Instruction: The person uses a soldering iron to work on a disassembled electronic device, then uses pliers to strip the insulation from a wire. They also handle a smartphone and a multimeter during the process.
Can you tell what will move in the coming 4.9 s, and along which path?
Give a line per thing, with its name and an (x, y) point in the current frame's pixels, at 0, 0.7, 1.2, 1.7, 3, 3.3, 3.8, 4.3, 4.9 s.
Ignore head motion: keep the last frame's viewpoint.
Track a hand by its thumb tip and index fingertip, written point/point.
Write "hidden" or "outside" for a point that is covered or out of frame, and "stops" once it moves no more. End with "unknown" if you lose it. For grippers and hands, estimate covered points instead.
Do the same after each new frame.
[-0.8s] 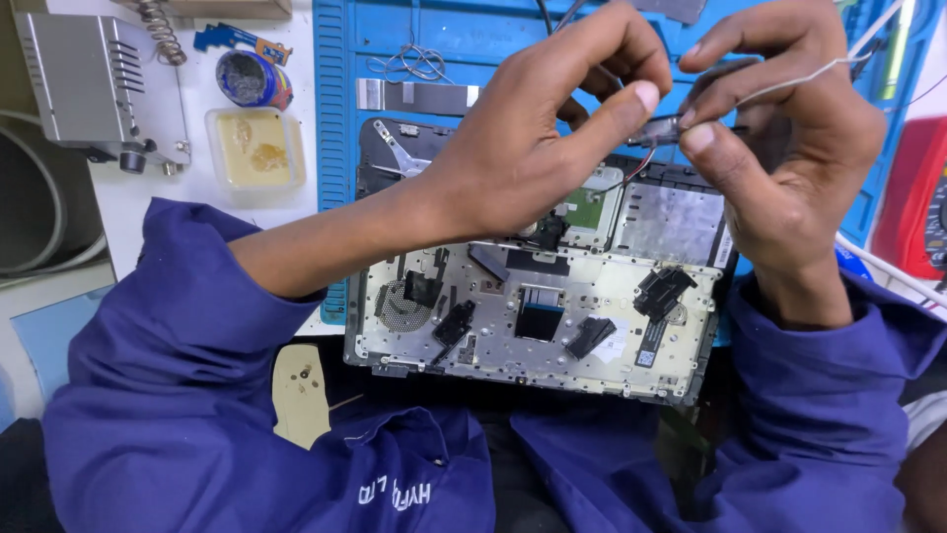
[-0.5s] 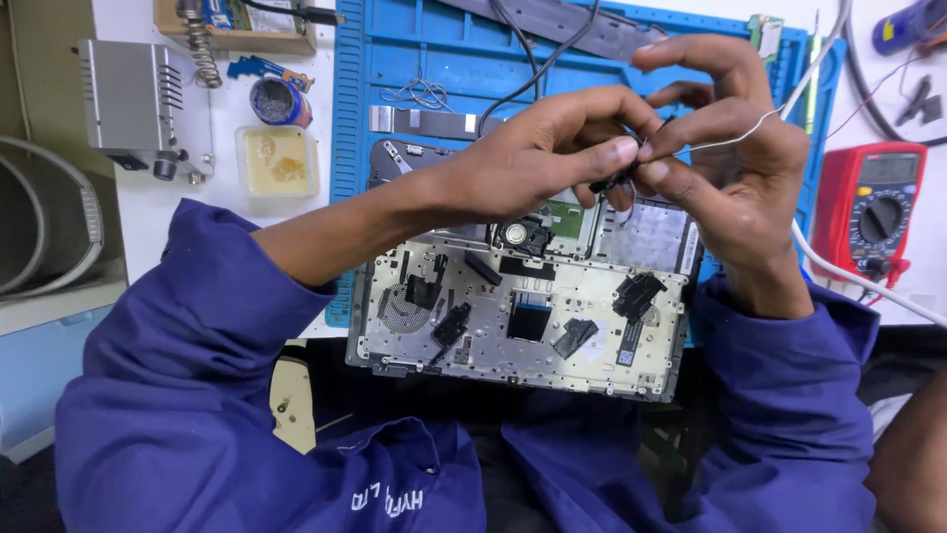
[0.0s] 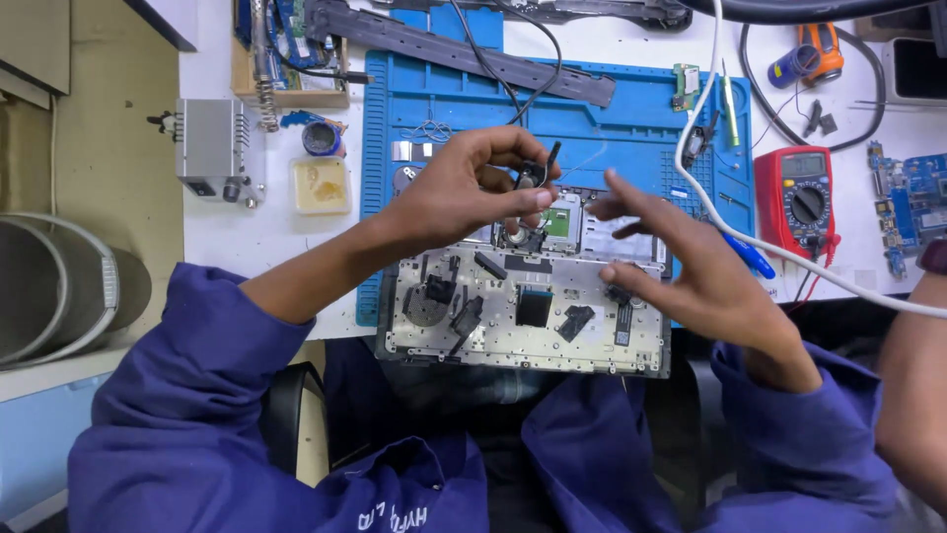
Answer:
small black component with thin wires: (534, 175) (490, 230) (482, 231) (514, 241) (535, 270) (539, 273) (543, 275) stops
blue-handled pliers: (740, 249) (740, 249) (708, 255) (636, 321) (588, 292) stops
left hand: (552, 199)/(552, 176) (514, 242)/(508, 234) (503, 232)/(510, 228) (545, 251)/(546, 248) (557, 259)/(553, 254) (556, 261)/(554, 255) (559, 264)/(559, 259) stops
right hand: (605, 273)/(605, 182) (720, 274)/(756, 233) (697, 281)/(733, 230) (638, 358)/(640, 284) (577, 313)/(594, 260) (574, 312)/(592, 266) stops

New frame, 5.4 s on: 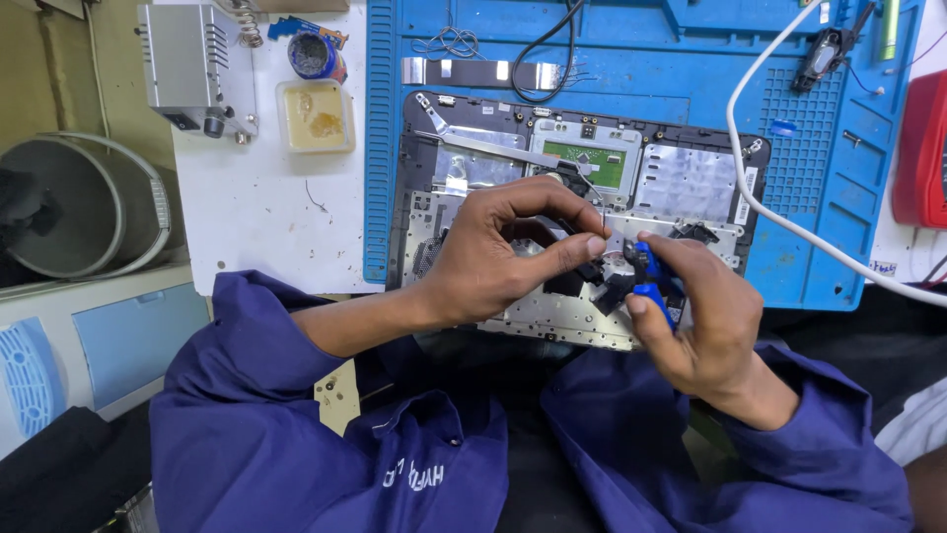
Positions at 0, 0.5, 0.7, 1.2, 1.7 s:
small black component with thin wires: (577, 258) (573, 257) (569, 255) (565, 224) (652, 47)
blue-handled pliers: (647, 277) (694, 240) (709, 229) (849, 137) (909, 182)
left hand: (603, 243)/(605, 232) (600, 240)/(602, 231) (595, 236)/(598, 228) (594, 217)/(591, 203) (645, 66)/(670, 69)
right hand: (637, 297)/(651, 240) (669, 253)/(720, 192) (688, 234)/(746, 177) (806, 169)/(873, 126) (749, 216)/(776, 181)

